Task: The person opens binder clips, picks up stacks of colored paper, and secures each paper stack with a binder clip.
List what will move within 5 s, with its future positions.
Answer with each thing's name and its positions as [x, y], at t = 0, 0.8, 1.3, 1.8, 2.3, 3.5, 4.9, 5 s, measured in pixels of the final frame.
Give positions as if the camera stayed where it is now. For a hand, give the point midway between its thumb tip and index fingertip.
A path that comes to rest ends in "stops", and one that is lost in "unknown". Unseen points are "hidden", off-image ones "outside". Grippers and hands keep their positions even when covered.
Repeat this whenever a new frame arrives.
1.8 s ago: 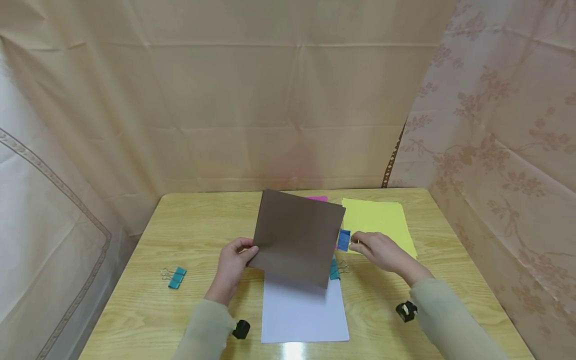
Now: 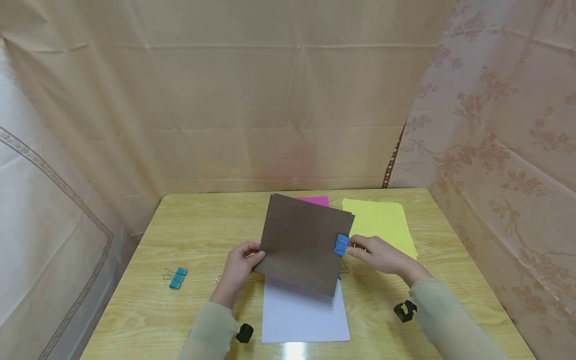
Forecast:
brown paper stack: [304, 243] [305, 244] [305, 244] [306, 243] [306, 241] [297, 235] [262, 220] [258, 218]
blue binder clip: [341, 245] [341, 246] [341, 245] [342, 245] [342, 244] [336, 234] [299, 214] [295, 212]
left hand: [267, 251] [267, 252] [267, 252] [268, 251] [267, 251] [260, 246] [228, 235] [225, 235]
right hand: [348, 250] [347, 252] [347, 252] [348, 251] [347, 249] [346, 237] [356, 247] [357, 247]

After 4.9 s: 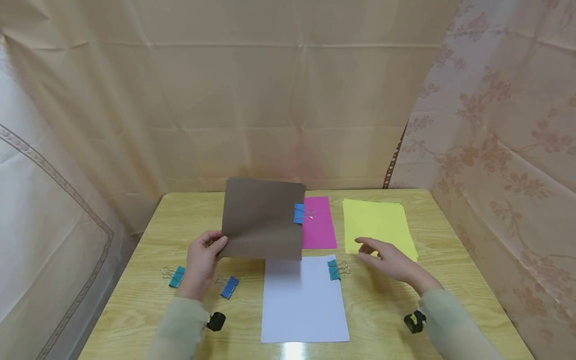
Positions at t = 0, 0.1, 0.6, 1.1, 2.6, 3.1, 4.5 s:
brown paper stack: [263, 220] [258, 218] [247, 217] [236, 216] [215, 221] [210, 222] [216, 218]
blue binder clip: [300, 214] [295, 212] [283, 210] [271, 209] [248, 212] stops
left hand: [228, 235] [225, 234] [213, 233] [204, 232] [186, 236] [182, 237] [169, 230]
right hand: [357, 247] [357, 248] [360, 249] [362, 251] [371, 251] [370, 256] unknown

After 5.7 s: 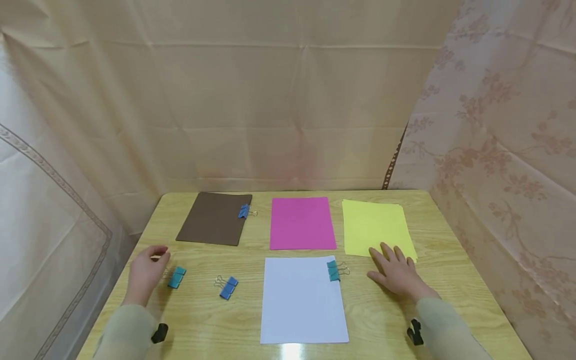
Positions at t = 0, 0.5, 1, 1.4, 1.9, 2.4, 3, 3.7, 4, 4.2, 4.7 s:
teal binder clip: [177, 277] [177, 277] [176, 277] [174, 279] [173, 279] [179, 275] [182, 269] stops
left hand: [169, 251] [170, 261] [169, 268] [168, 271] [169, 274] [173, 272] [176, 269] [182, 273] [184, 274] [183, 271] [180, 264]

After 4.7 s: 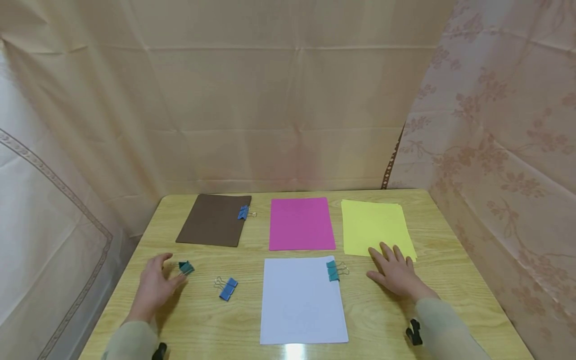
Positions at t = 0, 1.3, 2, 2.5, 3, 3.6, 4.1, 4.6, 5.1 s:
teal binder clip: [185, 268] [186, 268] [187, 268] [185, 267] [184, 267] [186, 265] [189, 263] [191, 262] [193, 259]

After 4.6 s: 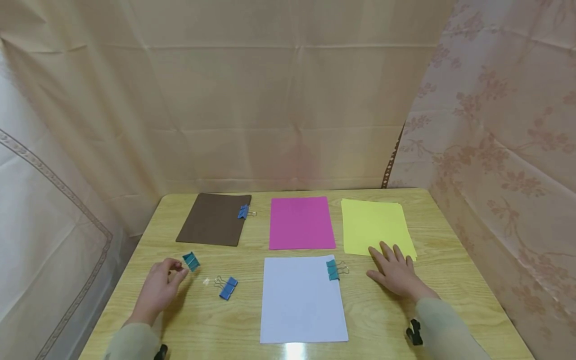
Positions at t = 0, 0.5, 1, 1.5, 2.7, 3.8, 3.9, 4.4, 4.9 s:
teal binder clip: [191, 261] [193, 258] [197, 258] [199, 257] [203, 258] stops
left hand: [185, 267] [186, 265] [189, 264] [191, 263] [195, 264] stops
right hand: [369, 261] [369, 260] [371, 260] [383, 249] [394, 251] [395, 250] [396, 249] [402, 246] [403, 250]

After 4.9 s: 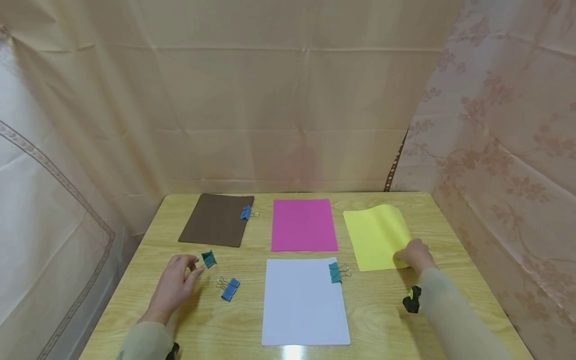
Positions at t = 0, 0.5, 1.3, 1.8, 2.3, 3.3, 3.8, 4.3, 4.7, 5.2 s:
teal binder clip: [209, 259] [209, 260] [209, 260] [209, 259] [209, 258] [213, 258] [216, 257] [220, 256] [225, 254] [239, 251]
yellow paper stack: [379, 238] [382, 238] [382, 239] [382, 239] [382, 240] [380, 233] [383, 227] [379, 222] [373, 221] [359, 221]
left hand: [201, 264] [201, 265] [201, 264] [200, 264] [201, 264] [204, 262] [207, 262] [212, 261] [217, 259] [231, 255]

